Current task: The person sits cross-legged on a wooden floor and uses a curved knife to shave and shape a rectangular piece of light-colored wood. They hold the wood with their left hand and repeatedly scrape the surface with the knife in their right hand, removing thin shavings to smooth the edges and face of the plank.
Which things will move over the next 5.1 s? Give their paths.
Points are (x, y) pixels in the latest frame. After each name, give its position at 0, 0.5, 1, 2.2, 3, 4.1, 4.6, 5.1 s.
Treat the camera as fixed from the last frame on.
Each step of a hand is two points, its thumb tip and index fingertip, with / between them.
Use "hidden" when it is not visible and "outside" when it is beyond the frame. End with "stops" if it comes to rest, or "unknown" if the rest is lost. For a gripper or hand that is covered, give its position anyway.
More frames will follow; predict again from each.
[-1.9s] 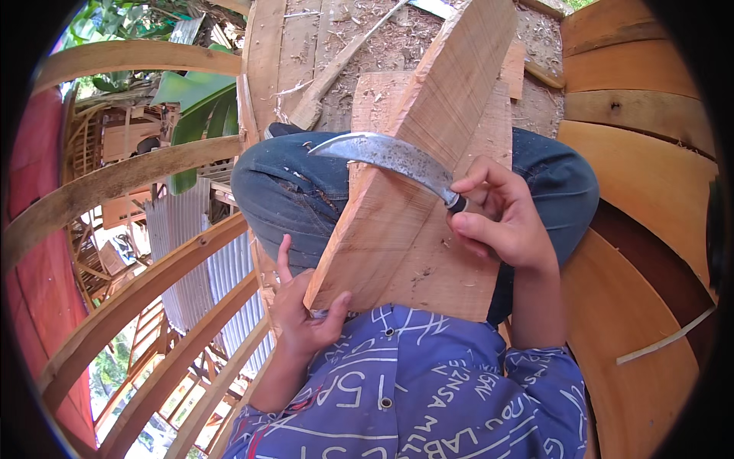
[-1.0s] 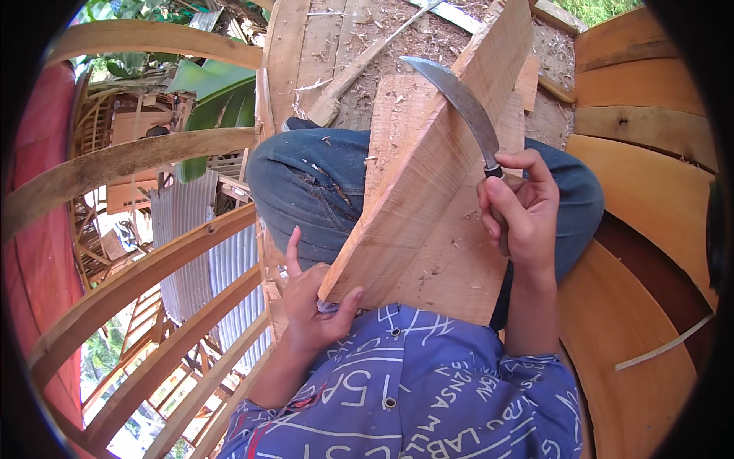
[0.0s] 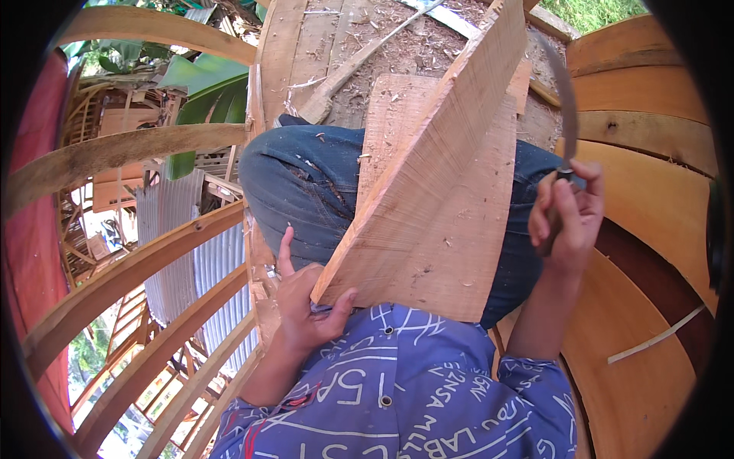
light wooden plank: (430, 155) (418, 173) (422, 163) (437, 183) (415, 165) stops
curved knife: (569, 143) (455, 165) (468, 138) (529, 175) (510, 179) (462, 229) (471, 218) (467, 228)
left hand: (354, 288)/(340, 279) (348, 293)/(336, 278) (350, 291)/(334, 277) (337, 287)/(331, 260) (375, 283)/(371, 241) (371, 270)/(354, 243) (364, 258)/(356, 245) (358, 256)/(351, 245)
right hand: (562, 182)/(568, 164) (497, 200)/(498, 181) (482, 187)/(482, 163) (512, 205)/(514, 197) (499, 201)/(467, 227) (447, 243)/(495, 254) (457, 233)/(505, 244) (456, 248)/(485, 256)

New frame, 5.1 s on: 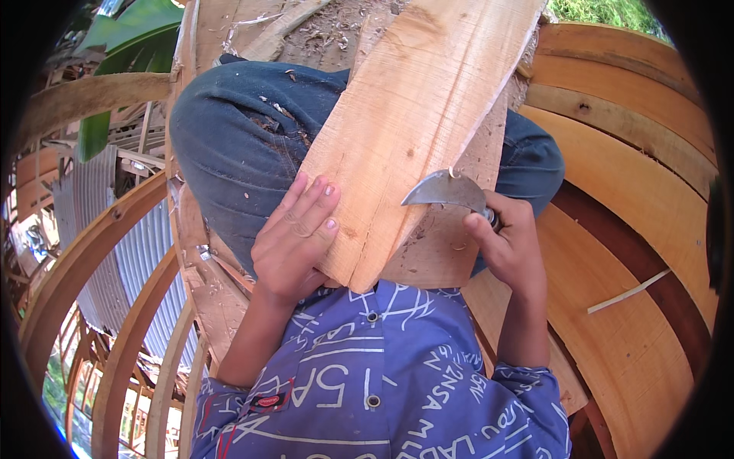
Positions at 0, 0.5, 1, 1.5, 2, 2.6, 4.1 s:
curved knife: (463, 193) (448, 216) (456, 196) (456, 195) (437, 239) (448, 230) (471, 182)
right hand: (457, 216)/(480, 222) (465, 260)/(460, 265) (473, 246)/(472, 253) (466, 244)/(484, 243) (458, 282)/(458, 266) (483, 271)/(478, 257) (498, 236)/(490, 222)

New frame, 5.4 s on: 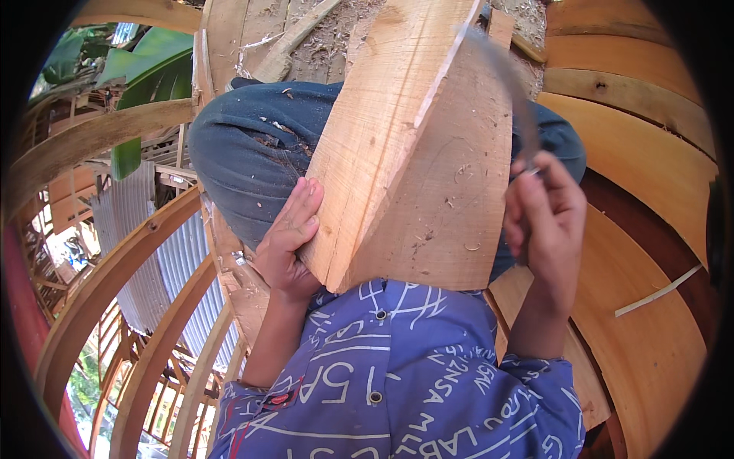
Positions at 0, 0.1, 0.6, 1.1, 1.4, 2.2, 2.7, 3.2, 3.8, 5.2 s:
light wooden plank: (384, 124) (387, 117) (398, 123) (397, 119) (391, 114) (381, 114) (385, 103) (385, 99) (383, 90) (399, 75)
curved knife: (523, 117) (618, 134) (578, 128) (467, 172) (566, 123) (626, 147) (649, 146) (643, 139) (641, 137) (459, 148)
left hand: (331, 226)/(311, 223) (333, 226)/(313, 223) (341, 234)/(321, 235) (352, 231)/(327, 230) (344, 226)/(322, 226) (337, 230)/(312, 231) (340, 226)/(315, 229) (341, 225)/(316, 229) (340, 222)/(314, 225) (349, 212)/(321, 212)
right hand: (533, 180)/(521, 171) (606, 160)/(592, 151) (577, 169)/(564, 164) (497, 226)/(493, 210) (556, 187)/(566, 166) (607, 177)/(596, 163) (628, 156)/(617, 146) (620, 152)/(611, 143) (615, 156)/(606, 147) (500, 193)/(491, 183)

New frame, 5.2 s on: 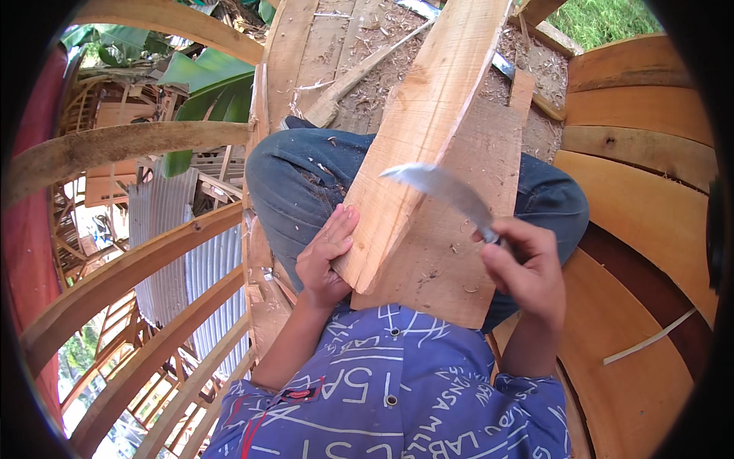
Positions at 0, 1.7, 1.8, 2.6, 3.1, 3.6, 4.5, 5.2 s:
light wooden plank: (423, 135) hidden hidden (409, 108) (465, 144) (474, 140) (461, 141) (473, 144)
curved knife: (464, 201) (552, 140) (574, 146) (508, 146) (503, 170) (487, 163) (502, 124) (500, 130)
right hand: (495, 240)/(490, 232) (526, 191)/(519, 185) (557, 174)/(551, 170) (499, 174)/(491, 189) (504, 193)/(501, 220) (485, 182)/(502, 205) (501, 136)/(517, 166) (514, 144)/(512, 171)

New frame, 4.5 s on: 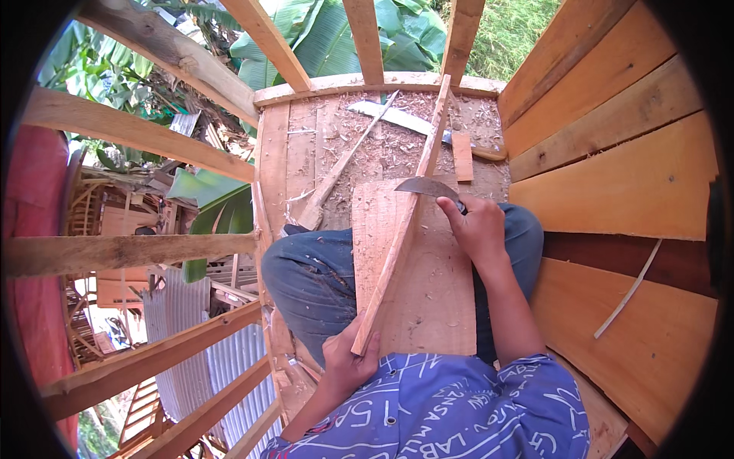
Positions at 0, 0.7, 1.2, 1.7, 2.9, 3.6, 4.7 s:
light wooden plank: (407, 215) (417, 214) (401, 212) (396, 212) (393, 221) stops
curved knife: (438, 189) (436, 195) (423, 188) (411, 196) (415, 209) (396, 250) (421, 196)
left hand: (377, 332)/(364, 311) (377, 336)/(365, 315) (370, 337)/(355, 318) (362, 339)/(346, 321) (326, 343)/(305, 324) (326, 341)/(305, 323) (331, 340)/(310, 323)
right hand: (437, 199)/(463, 216) (446, 202)/(458, 222) (426, 208)/(439, 228) (415, 219)/(430, 231) (437, 240)/(424, 240) (428, 256)/(418, 261) (439, 231)/(429, 239)

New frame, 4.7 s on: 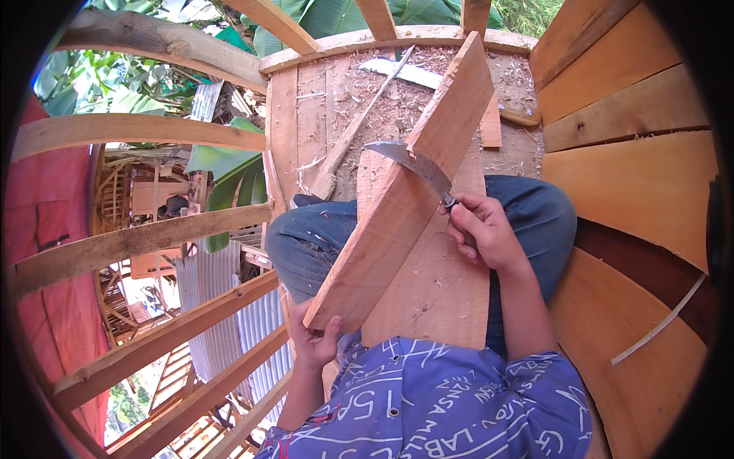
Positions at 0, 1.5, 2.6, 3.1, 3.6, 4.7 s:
curved knife: (429, 172) (438, 167) (426, 166) (413, 179) (396, 213) (409, 190)
right hand: (448, 212)/(437, 220) (455, 204)/(442, 208) (437, 217)/(427, 231) (433, 224)/(424, 236) (436, 223)/(429, 237) (446, 204)/(438, 218)

